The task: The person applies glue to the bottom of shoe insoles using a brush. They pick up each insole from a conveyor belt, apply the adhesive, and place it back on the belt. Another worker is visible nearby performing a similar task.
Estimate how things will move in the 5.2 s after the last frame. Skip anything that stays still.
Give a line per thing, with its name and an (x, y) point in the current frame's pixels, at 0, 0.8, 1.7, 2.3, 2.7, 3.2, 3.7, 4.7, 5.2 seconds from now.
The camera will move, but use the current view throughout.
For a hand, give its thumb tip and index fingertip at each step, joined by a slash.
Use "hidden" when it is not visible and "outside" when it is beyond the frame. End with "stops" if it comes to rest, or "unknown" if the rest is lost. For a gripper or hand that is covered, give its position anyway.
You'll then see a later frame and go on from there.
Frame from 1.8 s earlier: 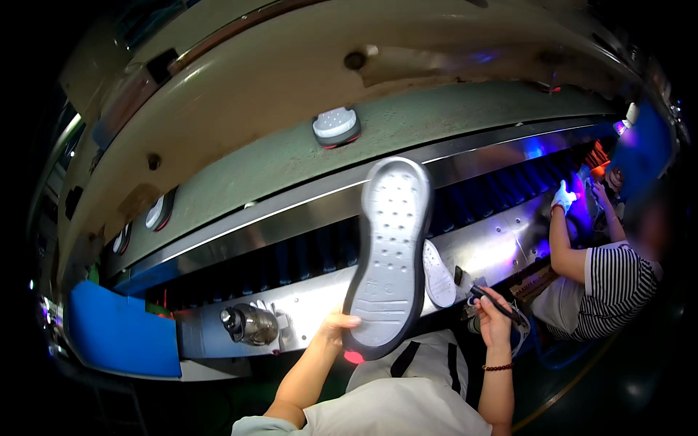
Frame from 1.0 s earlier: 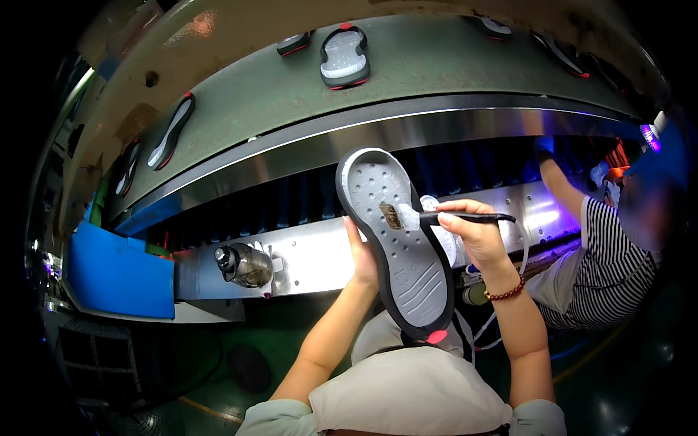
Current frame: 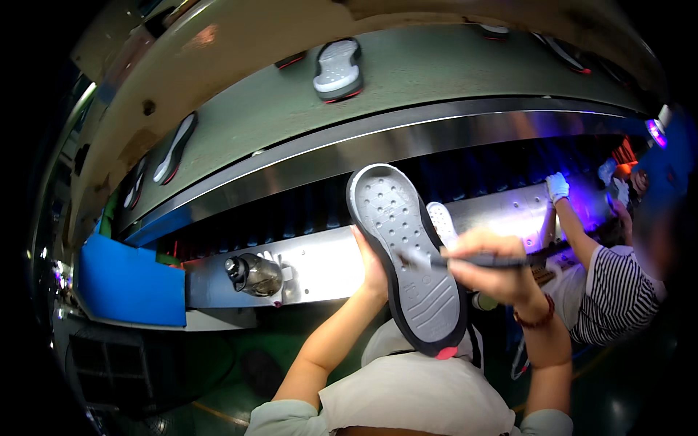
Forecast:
grey shoe sole with black rim and red tip: (407, 259) (385, 229) (373, 215) (424, 195) (423, 177) (435, 174) (459, 254) (390, 217) (440, 257)
black-handled glue brush with tube: (460, 261) (460, 269) (474, 288) (463, 282) (452, 292) (454, 295) (479, 299) (503, 287) (475, 217)
left hand: (349, 226)/(397, 210) (315, 216)/(388, 180) (297, 195)/(356, 164) (368, 238)/(429, 217) (362, 224)/(402, 205) (366, 214)/(403, 203) (411, 233)/(441, 247) (347, 221)/(386, 213) (390, 219)/(442, 222)
right hand: (455, 270)/(451, 259) (448, 283)/(441, 267) (469, 303)/(463, 288) (459, 287)/(455, 275) (446, 302)/(441, 287) (449, 308)/(441, 295) (469, 317)/(456, 308) (492, 301)/(487, 281) (459, 221)/(459, 210)

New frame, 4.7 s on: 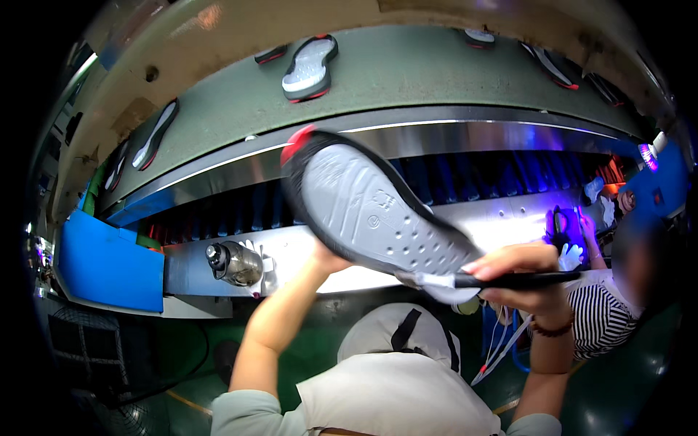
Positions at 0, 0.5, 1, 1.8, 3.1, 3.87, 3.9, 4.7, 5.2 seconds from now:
grey shoe sole with black rim and red tip: (376, 213) (422, 255) (417, 252) (382, 194) (402, 166) (434, 263) (428, 270) (402, 271) (394, 277)
black-handled glue brush with tube: (485, 281) (459, 217) (465, 223) (455, 284) (457, 268) (457, 292) (456, 299) (474, 296) (484, 297)
left hand: (334, 213)/(372, 208) (376, 215)/(426, 221) (379, 208)/(437, 219) (321, 185)/(393, 166) (326, 216)/(394, 198) (411, 249)/(419, 254) (411, 252)/(418, 256) (364, 248)/(372, 256) (353, 249)/(362, 259)
right hand: (474, 294)/(470, 274) (443, 219)/(444, 208) (455, 235)/(452, 222) (444, 294)/(440, 281) (465, 274)/(459, 263) (451, 310)/(438, 302) (452, 311)/(440, 305) (467, 306)/(461, 297) (476, 306)/(470, 298)

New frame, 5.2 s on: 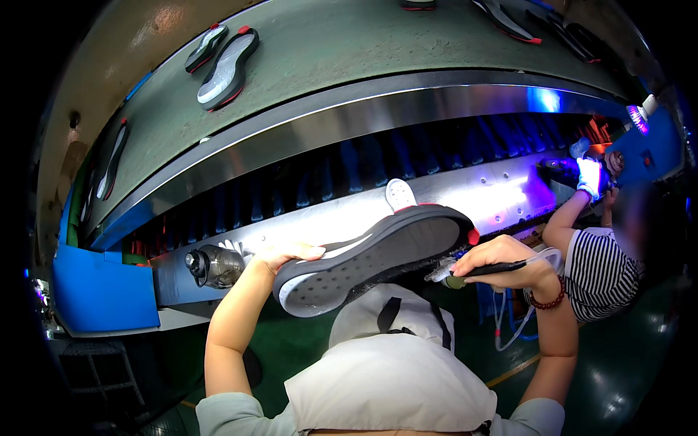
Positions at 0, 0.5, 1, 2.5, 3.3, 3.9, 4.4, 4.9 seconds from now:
grey shoe sole with black rim and red tip: (373, 259) (385, 242) (374, 229) (460, 29) stops
black-handled glue brush with tube: (476, 270) (472, 216) (474, 253) (488, 282) (477, 271) (473, 252) (442, 234) (412, 198)
grey shoe sole with black rim and red tip: (507, 21) (507, 21) (507, 21) hidden (523, 91) (355, 142) (369, 241) (388, 247)
left hand: (322, 235)/(336, 245) (345, 236)/(364, 240) (337, 224)/(366, 229) (522, 64)/(516, 33) (499, 107)/(498, 107) (329, 225)/(334, 189) (331, 227)/(360, 215) (329, 222)/(378, 208)
right hand: (468, 281)/(459, 272) (456, 220)/(456, 214) (472, 251)/(465, 245) (492, 280)/(488, 277) (480, 270)/(474, 264) (465, 255)/(467, 242) (443, 236)/(439, 222) (402, 203)/(398, 191)

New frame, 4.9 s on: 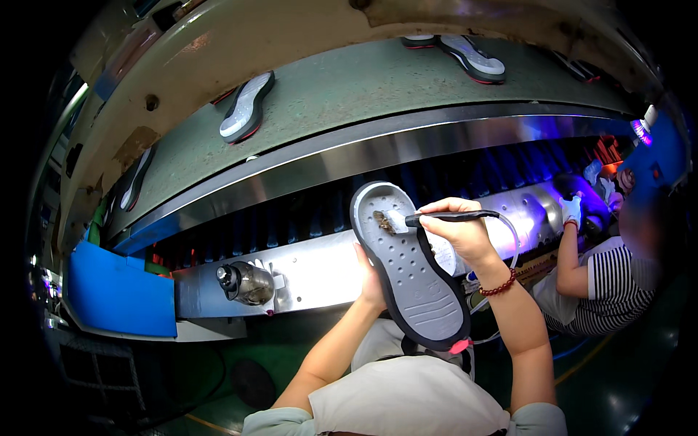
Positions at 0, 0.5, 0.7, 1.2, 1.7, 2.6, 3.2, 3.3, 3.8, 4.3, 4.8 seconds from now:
black-handled glue brush with tube: (432, 218) (442, 304) (445, 230) (449, 283) (464, 270) (457, 273) (463, 272) (458, 277) (461, 269) (484, 262) (496, 275)
grey shoe sole with black rim and red tip: (410, 267) (377, 247) (413, 268) (396, 248) (384, 225) (427, 190) (426, 172) (431, 170) (440, 163) (457, 226) (441, 239)
left hand: (355, 243)/(401, 231) (327, 231)/(370, 216) (347, 232)/(396, 220) (331, 225)/(377, 209) (311, 206)/(353, 181) (344, 237)/(415, 208) (355, 217)/(410, 191) (357, 213)/(406, 190) (369, 194)/(401, 183) (431, 212)/(451, 225) (416, 224)/(434, 232)
right hand: (423, 223)/(419, 212) (430, 306)/(426, 297) (436, 247)/(431, 233) (441, 294)/(434, 281) (456, 287)/(451, 275) (461, 280)/(456, 267) (455, 284)/(452, 270) (451, 287)/(448, 273) (456, 279)/(451, 267) (478, 284)/(468, 273) (491, 288)/(482, 284)

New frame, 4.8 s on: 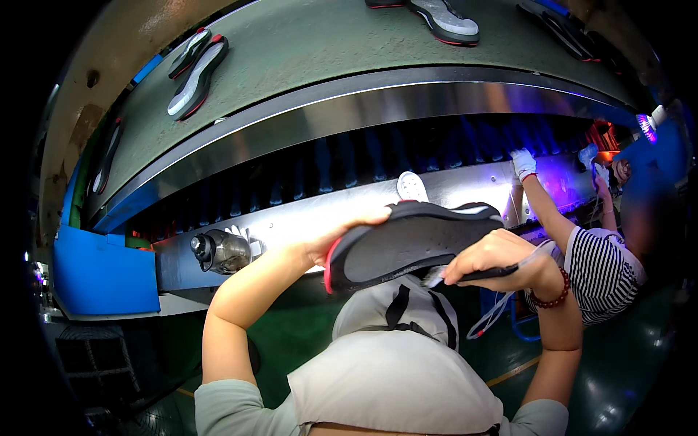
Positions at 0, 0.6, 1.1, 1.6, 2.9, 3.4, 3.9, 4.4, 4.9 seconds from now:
black-handled glue brush with tube: (471, 274) (459, 266) (454, 200) (454, 240) (465, 268) (446, 255) (455, 292) (468, 288) (479, 283)
grey shoe sole with black rim and red tip: (409, 244) (370, 204) (408, 237) (396, 224) (349, 173) (388, 140) (430, 187) (433, 240) (410, 252)
left hand: (386, 211)/(408, 215) (329, 186)/(382, 185) (368, 196)/(424, 205) (347, 184)/(407, 189) (277, 165)/(367, 128) (328, 192)/(382, 174) (371, 208)/(399, 207) (390, 230)/(417, 238) (369, 234)/(400, 244)
right hand: (464, 287)/(454, 281) (459, 276)/(458, 259) (441, 202)/(442, 192) (445, 251)/(444, 236) (447, 288)/(446, 275) (444, 269)/(443, 255) (450, 302)/(443, 290) (458, 306)/(449, 298) (475, 295)/(467, 288)

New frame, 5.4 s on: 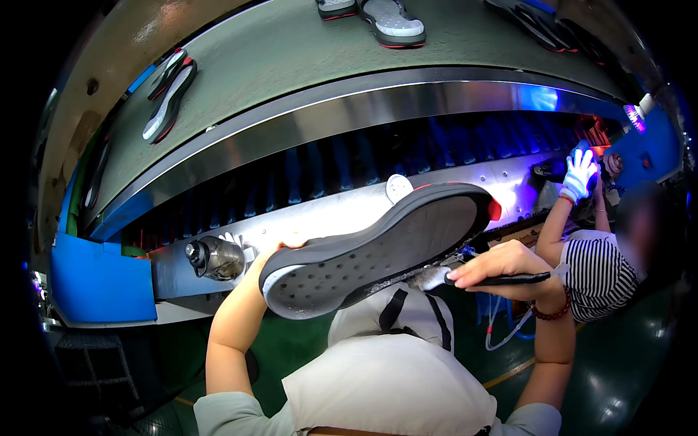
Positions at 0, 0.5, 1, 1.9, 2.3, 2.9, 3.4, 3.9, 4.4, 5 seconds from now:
black-handled glue brush with tube: (480, 279) (434, 251) (415, 245) (457, 259) (478, 257) (489, 239) (493, 231) (494, 233) (471, 227) (459, 234)
grey shoe sole with black rim and red tip: (387, 237) (382, 230) (377, 223) (340, 230) (463, 102) hidden hidden hidden hidden hidden
grey shoe sole with black rim and red tip: hidden (536, 27) (536, 27) (536, 27) hidden hidden hidden hidden (539, 94) (424, 171)
right hand: (472, 290)/(463, 282) (432, 264)/(423, 246) (407, 246)/(404, 239) (453, 254)/(454, 251) (475, 250)/(476, 247) (486, 235)/(485, 231) (494, 229)/(491, 226) (493, 231)/(490, 228) (469, 225)/(468, 221) (453, 231)/(456, 225)

